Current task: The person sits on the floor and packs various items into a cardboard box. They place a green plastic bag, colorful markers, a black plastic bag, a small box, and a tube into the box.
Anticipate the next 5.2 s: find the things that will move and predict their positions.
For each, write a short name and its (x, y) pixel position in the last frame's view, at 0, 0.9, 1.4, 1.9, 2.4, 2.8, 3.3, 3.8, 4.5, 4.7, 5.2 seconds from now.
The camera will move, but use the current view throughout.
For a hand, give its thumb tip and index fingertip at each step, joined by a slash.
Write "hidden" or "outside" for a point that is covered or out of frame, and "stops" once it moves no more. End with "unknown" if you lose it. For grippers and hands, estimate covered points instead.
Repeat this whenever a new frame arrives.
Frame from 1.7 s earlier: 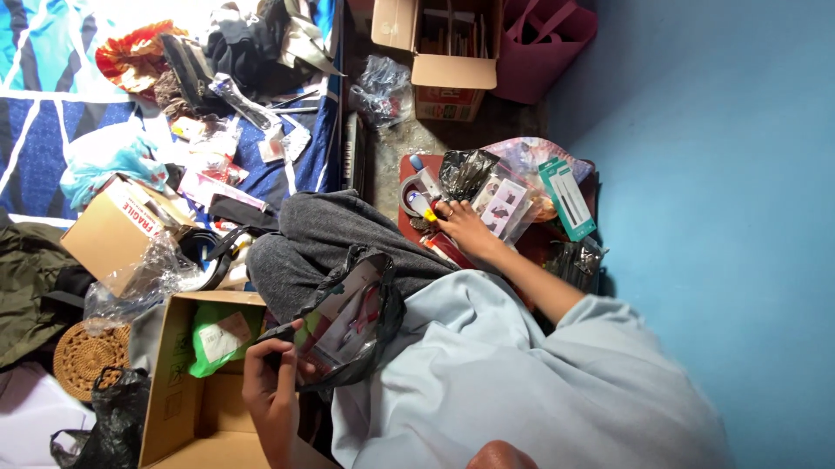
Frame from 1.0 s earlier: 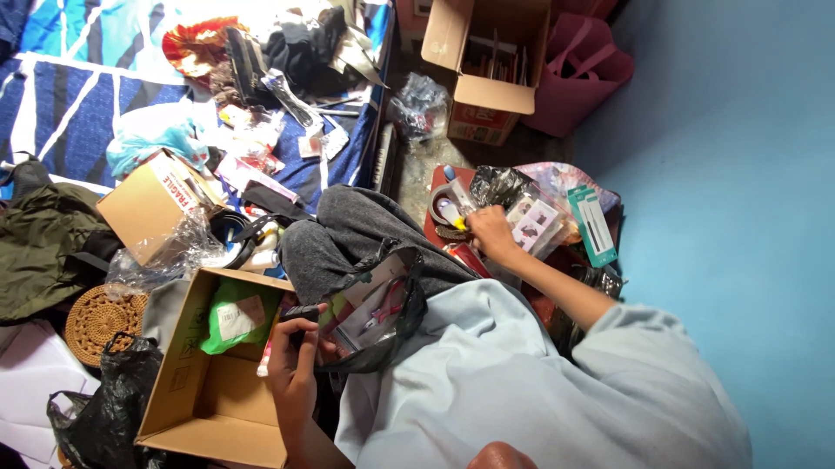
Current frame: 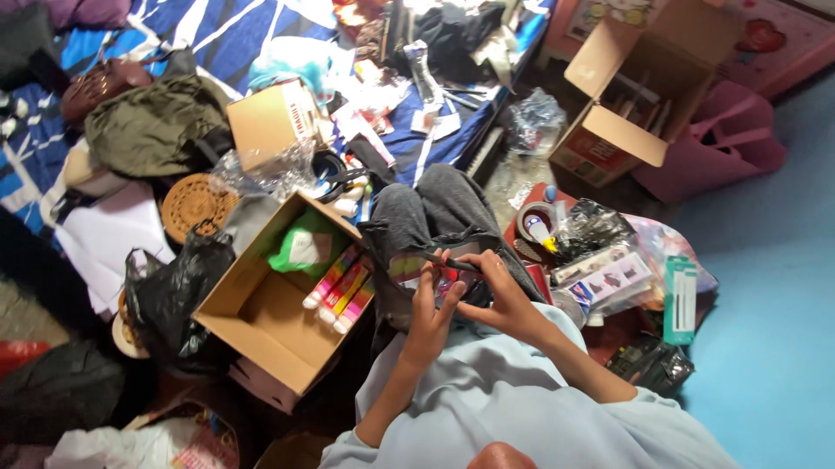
black plastic bag of packets: (417, 267) (415, 275) (415, 275) (415, 275) (418, 275) (397, 286) (413, 287) (416, 289) (418, 287) (420, 281) (412, 284)
red-handled pliers: (450, 267) (460, 296) (477, 284) (619, 329) hidden hidden hidden hidden hidden hidden hidden
flat red box: (538, 280) (538, 280) (538, 280) (538, 280) (538, 280) (538, 280) (538, 280) (604, 275) (403, 286) (408, 288) (421, 293)
white printed package in clear wrap: (609, 278) (609, 278) (609, 278) (609, 278) (609, 278) (609, 278) (609, 278) (609, 278) (609, 278) (609, 278) (596, 293)
left hand: (460, 286)/(440, 251) (447, 307)/(452, 283) (481, 300)/(452, 249) (398, 260)/(378, 244) (385, 260)/(379, 253) (342, 297)/(352, 291) (393, 319)/(397, 301) (398, 318)/(401, 310) (382, 303)/(380, 281) (386, 298)/(388, 281) (392, 290)/(393, 282)
right hand: (457, 307)/(460, 261) (466, 322)/(456, 298) (469, 303)/(484, 243) (607, 327)/(611, 349) (596, 335)/(594, 350) (586, 329)/(598, 337) (543, 302)/(561, 285) (608, 284)/(609, 276) (432, 289)/(410, 280) (439, 322)/(409, 304) (583, 298)/(565, 276)

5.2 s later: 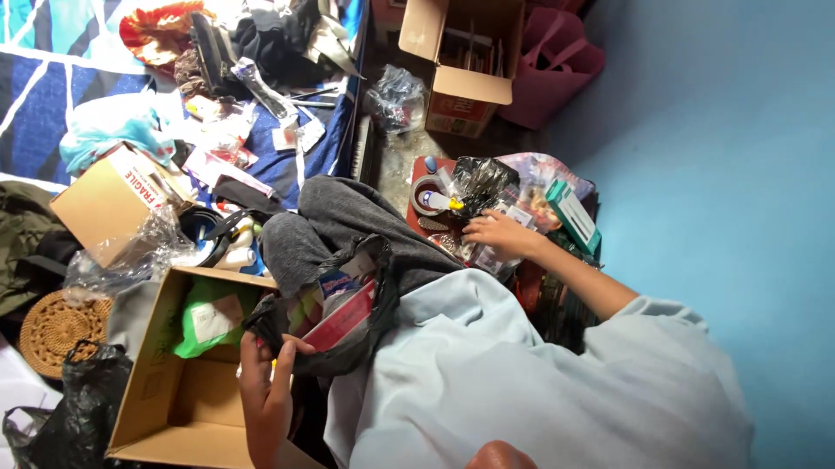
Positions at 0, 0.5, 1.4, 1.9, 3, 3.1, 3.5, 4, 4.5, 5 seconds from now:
black plastic bag of packets: (334, 310) (325, 310) (332, 313) (345, 305) (359, 301) (359, 296) (360, 301) (354, 318) (349, 313) (167, 358)
white printed package in clear wrap: (501, 242) (491, 232) (419, 270) (343, 311) (343, 311) hidden hidden hidden hidden hidden
left hand: (286, 343)/(285, 333) (268, 350)/(266, 338) (268, 340)/(257, 326) (320, 322)/(292, 308) (330, 314)/(307, 284) (331, 321)/(320, 286) (351, 330)/(344, 308) (265, 361)/(294, 351) (183, 340)/(169, 349) (217, 331)/(210, 328)
right hand: (489, 254)/(466, 242) (486, 233)/(466, 217) (321, 340)/(286, 330) (370, 279)/(365, 261) (372, 295)/(357, 286) (361, 299)/(347, 292) (353, 324)/(298, 277) (334, 326)/(320, 276) (341, 314)/(329, 302) (166, 339)/(141, 343)

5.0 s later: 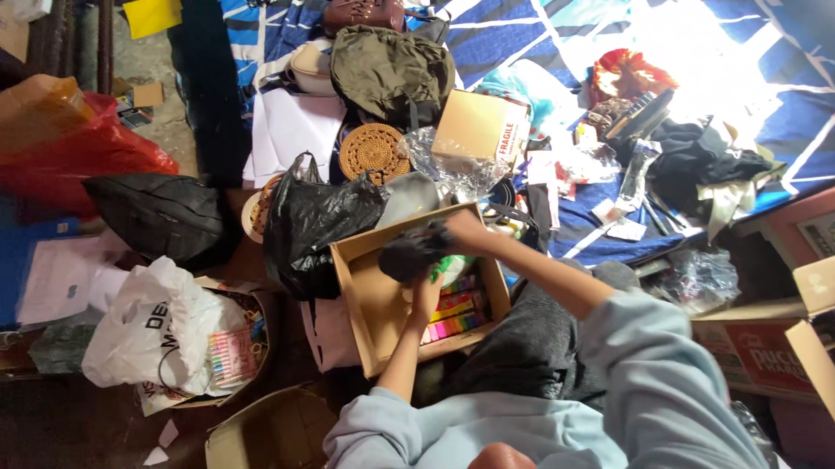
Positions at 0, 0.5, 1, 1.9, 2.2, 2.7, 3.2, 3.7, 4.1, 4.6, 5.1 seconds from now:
black plastic bag of packets: (415, 253) (410, 257) (421, 250) (456, 252) stops
small black plastic bag: (731, 458) (731, 458) (731, 458) (731, 458) (731, 458) (750, 465) outside (672, 464) (596, 425) (598, 436) (550, 414)
left hand: (442, 271)/(440, 263) (444, 276)/(440, 260) (432, 280)/(430, 273) (425, 252)/(399, 234) (629, 343)/(632, 319) (663, 455)/(722, 430) (668, 454)/(712, 434) (724, 429)/(740, 442) (597, 444)/(614, 428) outside/(650, 432) (579, 443)/(569, 420)
right hand: (441, 251)/(431, 236) (432, 253)/(435, 251) (432, 249)/(433, 242) (768, 399)/(768, 377) outside outside outside outside/(714, 463) (653, 453)/(662, 439) (628, 440)/(631, 419) (586, 441)/(582, 421)

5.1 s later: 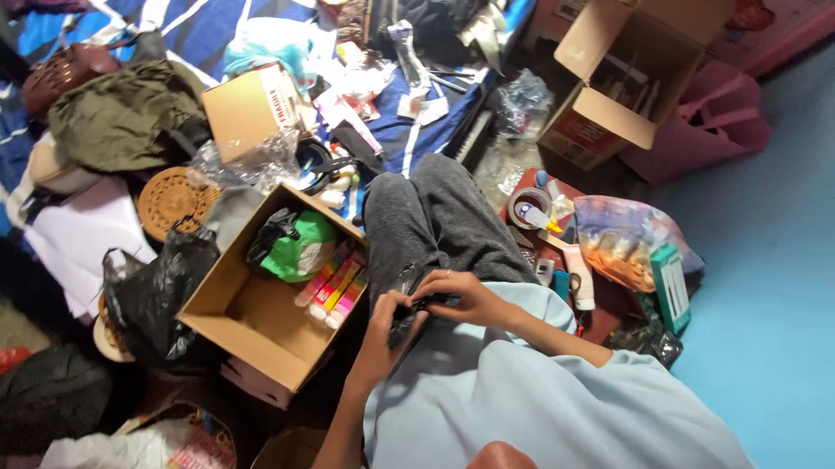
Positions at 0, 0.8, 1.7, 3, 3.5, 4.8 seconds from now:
small black plastic bag: (411, 307) (451, 315) (481, 309) (470, 308) (469, 308) (458, 305)
small clear plastic packet: hidden (545, 255) (545, 255) (565, 258) (601, 268) (585, 223)
left hand: (425, 317)/(409, 306) (426, 335)/(414, 314) (469, 335)/(461, 325) (463, 328)/(454, 317) (453, 327)/(451, 313) (440, 318)/(433, 304)
right hand: (431, 310)/(416, 299) (562, 263)/(552, 258) (577, 297)/(598, 301) (557, 264)/(553, 257) (565, 273)/(565, 269) (562, 200)/(574, 192)

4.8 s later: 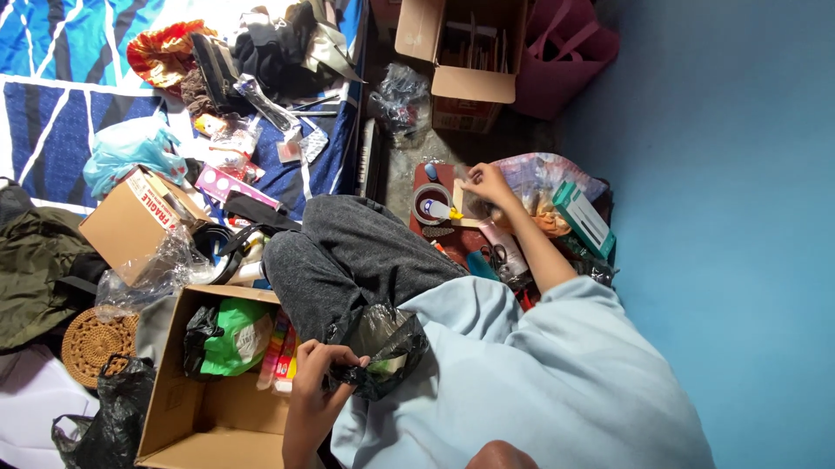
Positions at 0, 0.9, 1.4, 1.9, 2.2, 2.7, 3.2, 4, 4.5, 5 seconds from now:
small black plastic bag: (378, 347) (375, 356) (357, 350) (367, 358) (376, 355) (378, 353) (367, 346) (368, 335) (366, 347) (357, 344)
small gray hair clip: (437, 231) (437, 231) (437, 231) (437, 231) (437, 242) (395, 343) hidden hidden hidden hidden
left hand: (364, 369)/(350, 360) (355, 379)/(345, 365) (346, 387)/(344, 367) (339, 408)/(336, 389) (350, 402)/(348, 382) (367, 389)/(359, 372) (328, 398)/(328, 381) (339, 325)/(356, 329) (354, 349)/(355, 340) (322, 387)/(325, 396)
right hand: (460, 185)/(468, 173) (456, 259)/(464, 253) (402, 371)/(372, 371) (448, 240)/(450, 254) (441, 251)/(451, 238) (430, 344)/(417, 343) (410, 338)/(384, 317) (391, 349)/(378, 345) (367, 313)/(345, 319) (383, 287)/(383, 289)

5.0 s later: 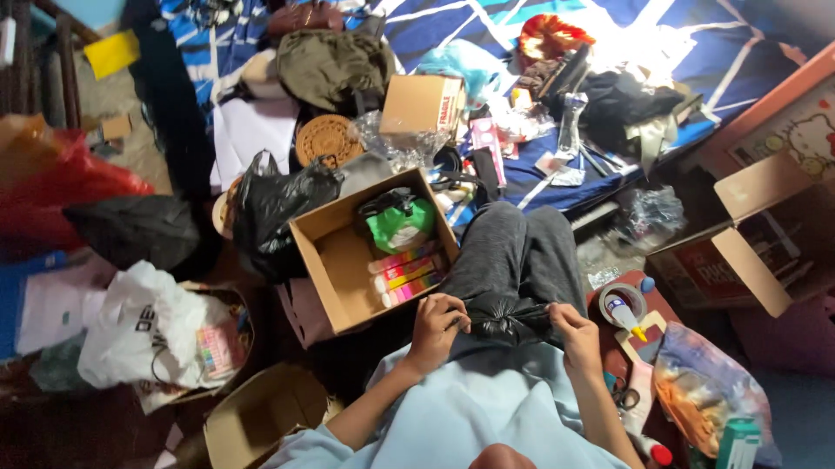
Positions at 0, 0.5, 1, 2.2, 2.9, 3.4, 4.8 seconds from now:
small black plastic bag: (502, 323) (482, 313) (367, 250) (352, 241) (359, 249) (346, 248) (340, 236)
teal and white box: (738, 444) (738, 444) (738, 444) (738, 444) (751, 445) (745, 443) (765, 155)
purple and orange pouch: (707, 388) (707, 388) (707, 388) (707, 388) (707, 388) (707, 388) (699, 174)
left hand: (469, 322)/(463, 329) (465, 311)/(470, 289) (355, 281)/(340, 256) (341, 218)/(343, 214) (356, 239)/(335, 222) (371, 241)/(333, 274) (344, 223)/(338, 245)
right hand: (551, 310)/(546, 311) (516, 342)/(493, 306) (467, 275)/(467, 241) (527, 309)/(522, 286) (715, 461)/(763, 456) (704, 458)/(761, 455) (747, 176)/(778, 163)

